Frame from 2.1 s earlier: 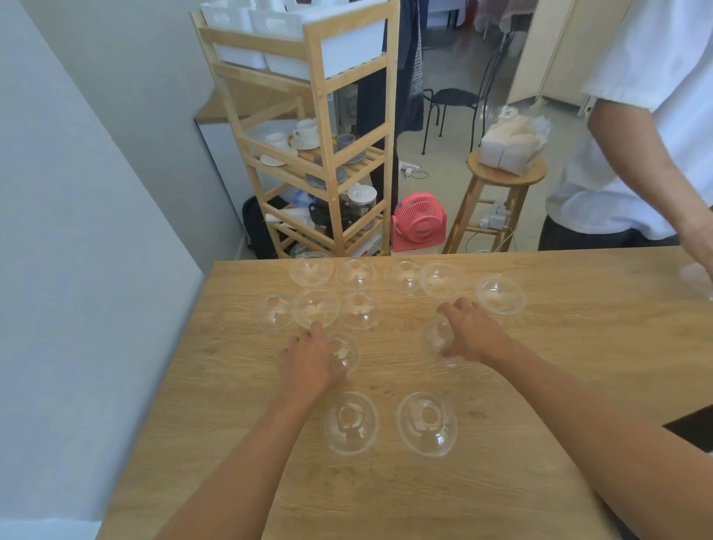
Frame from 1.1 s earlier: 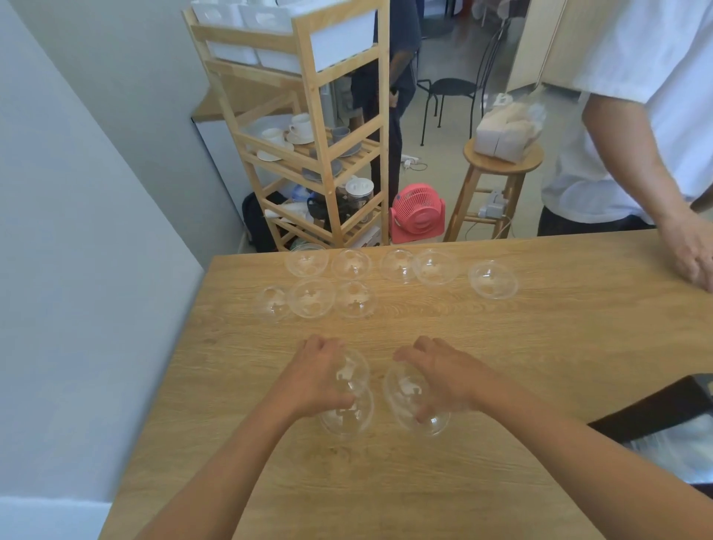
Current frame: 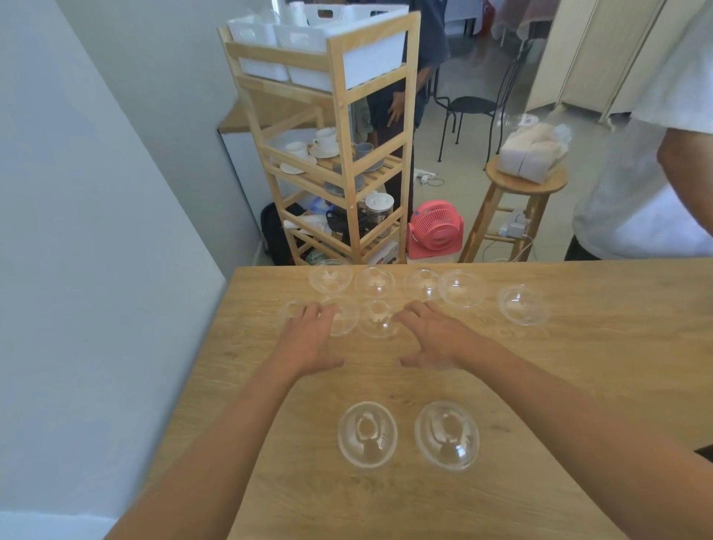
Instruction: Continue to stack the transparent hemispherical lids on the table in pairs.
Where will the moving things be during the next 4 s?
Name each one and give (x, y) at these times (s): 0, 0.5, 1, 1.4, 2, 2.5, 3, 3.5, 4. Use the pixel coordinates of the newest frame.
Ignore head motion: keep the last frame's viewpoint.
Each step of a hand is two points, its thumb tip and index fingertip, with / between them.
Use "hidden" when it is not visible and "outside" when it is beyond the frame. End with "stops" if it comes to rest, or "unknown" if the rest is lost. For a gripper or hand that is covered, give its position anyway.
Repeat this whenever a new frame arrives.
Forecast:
clear dome lid: (338, 316) (338, 316) (345, 321) (343, 345) (360, 421) (368, 429) stops
clear dome lid: (378, 318) (378, 318) (400, 343) (417, 361) (441, 427) (445, 433) (458, 429) stops
left hand: (346, 359)/(336, 302) (330, 336)/(355, 288) (349, 336)/(369, 296) (362, 366)/(351, 315) (388, 446)/(346, 390) (395, 465)/(353, 404) (319, 366)/(285, 317) (305, 334)/(290, 284) (304, 336)/(296, 298)
right hand: (395, 360)/(390, 311) (379, 342)/(365, 300) (397, 371)/(384, 323) (414, 388)/(402, 330) (447, 464)/(420, 391) (447, 474)/(423, 403) (383, 367)/(381, 316) (325, 292)/(318, 254) (337, 297)/(302, 268)

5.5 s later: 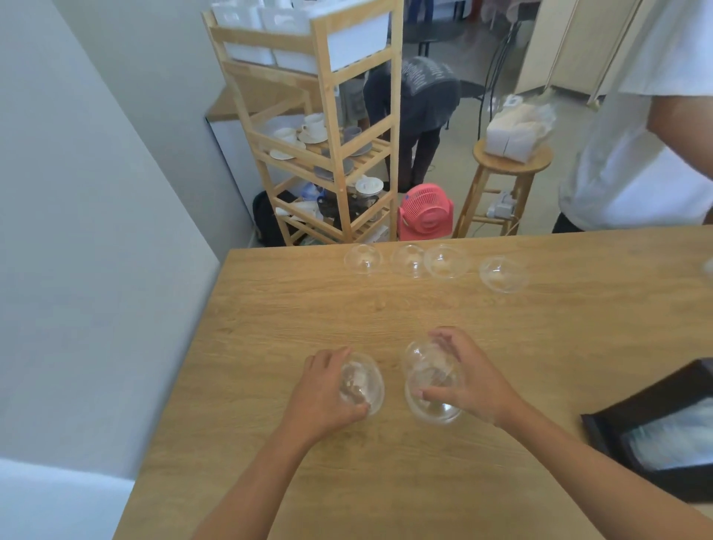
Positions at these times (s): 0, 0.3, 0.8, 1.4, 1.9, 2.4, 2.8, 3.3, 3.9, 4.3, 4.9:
clear dome lid: (431, 365) (441, 386) (441, 390) (432, 390) (432, 393) (432, 393) (432, 393) (432, 393) (432, 393) hidden hidden
clear dome lid: (363, 259) (363, 259) (363, 259) (363, 259) (363, 259) (363, 259) (366, 256) (354, 266) (356, 348) (359, 379) (363, 377)
clear dome lid: (411, 261) (411, 261) (411, 261) (411, 261) (411, 261) (411, 261) (406, 257) (390, 269) (413, 351) (428, 383) (429, 376)
left hand: (368, 405)/(351, 343) (370, 409)/(356, 352) (376, 410)/(359, 353) (375, 411)/(362, 349) (364, 339)/(335, 272) (375, 283)/(359, 231) (378, 274)/(361, 232) (366, 278)/(349, 245) (367, 375)/(354, 322) (369, 403)/(356, 347) (377, 405)/(363, 342)
right hand: (414, 398)/(426, 334) (423, 422)/(443, 355) (428, 432)/(441, 371) (418, 436)/(428, 356) (419, 340)/(431, 290) (408, 280)/(415, 239) (401, 276)/(405, 236) (386, 288)/(386, 248) (412, 382)/(401, 323) (424, 411)/(412, 349) (426, 404)/(416, 342)

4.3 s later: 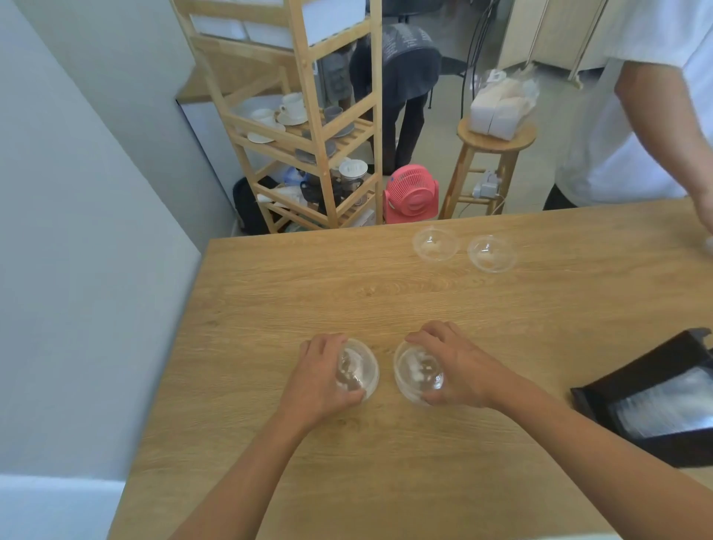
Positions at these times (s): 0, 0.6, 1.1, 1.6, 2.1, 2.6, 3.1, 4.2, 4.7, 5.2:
stack of clear dome lids: (422, 373) (422, 373) (422, 373) (422, 373) (422, 373) (422, 373) (422, 373) (431, 349) (443, 343) (451, 337)
clear dome lid: (436, 244) (436, 244) (436, 244) (437, 248) (410, 239) (355, 279) (343, 350) hidden hidden hidden
clear dome lid: (492, 253) (492, 253) (492, 253) (487, 256) (468, 248) (437, 277) (430, 340) hidden hidden hidden
left hand: (363, 389)/(347, 334) (371, 391)/(355, 329) (413, 284)/(405, 224) (430, 263)/(457, 221) (427, 259)/(423, 218) (377, 285)/(356, 257) (362, 357)/(318, 317) (384, 327)/(356, 292) (462, 329)/(436, 329) (465, 322)/(450, 324)
right hand: (419, 394)/(404, 334) (420, 387)/(407, 326) (459, 256)/(470, 218) (481, 275)/(465, 231) (450, 258)/(464, 226) (418, 293)/(433, 260) (412, 367)/(428, 308) (423, 380)/(432, 316) (434, 369)/(454, 311) (442, 363)/(470, 316)

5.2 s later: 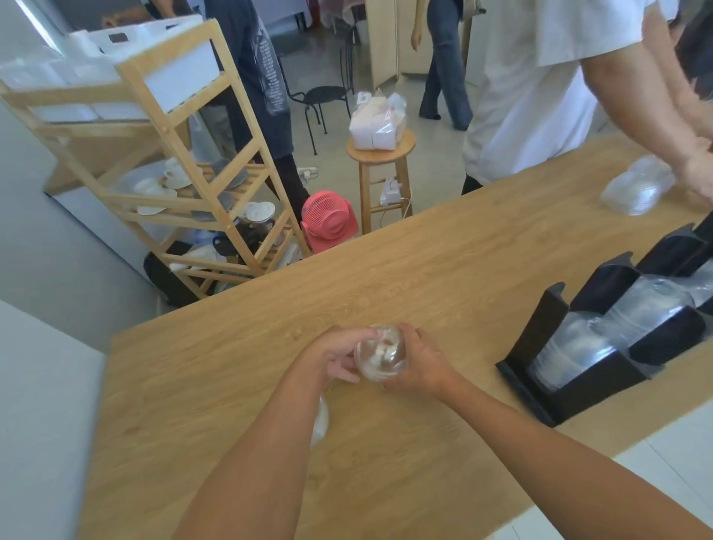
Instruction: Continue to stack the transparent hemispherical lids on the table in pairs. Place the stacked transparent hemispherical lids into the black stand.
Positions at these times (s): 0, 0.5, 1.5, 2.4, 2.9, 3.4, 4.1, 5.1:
stack of clear dome lids: (381, 353) (379, 349) (426, 216) (709, 254) (675, 272) (656, 290) stops
left hand: (383, 337)/(374, 342) (377, 335)/(369, 336) (406, 195)/(407, 201) outside/(706, 221) (694, 245)/(680, 247) (670, 270)/(643, 269) (659, 235)/(618, 236) (262, 355)/(252, 359)
right hand: (378, 384)/(392, 328) (381, 384)/(382, 324) (444, 194)/(447, 213) outside outside outside outside (310, 377)/(332, 362)

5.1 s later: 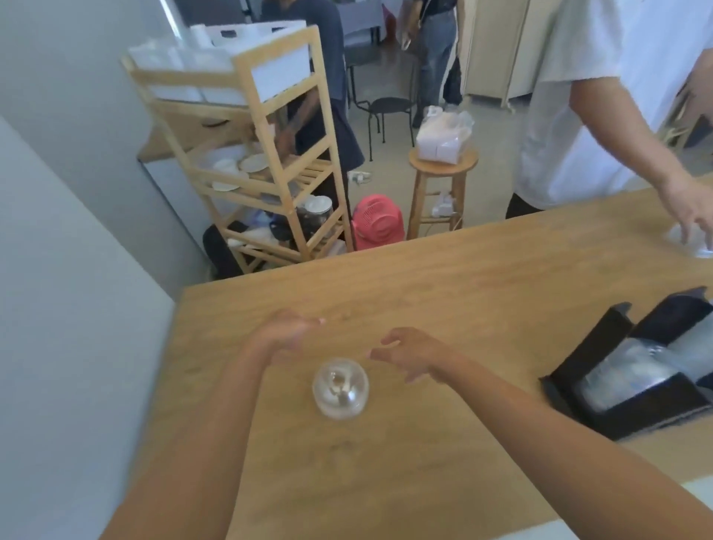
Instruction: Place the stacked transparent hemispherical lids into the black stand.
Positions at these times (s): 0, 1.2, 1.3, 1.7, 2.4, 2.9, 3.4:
stack of clear dome lids: (341, 389) (363, 342) (383, 313) (549, 226) outside (693, 340) (668, 354)
left hand: (323, 323)/(311, 326) (357, 332)/(353, 335) (376, 301)/(371, 303) (531, 207)/(519, 208) outside/(690, 287) (692, 318)/(672, 306) (673, 338)/(640, 333)
right hand: (363, 350)/(381, 343) (365, 328)/(374, 337) (387, 296)/(392, 308) (566, 203)/(554, 221) outside outside (693, 383)/(701, 403)

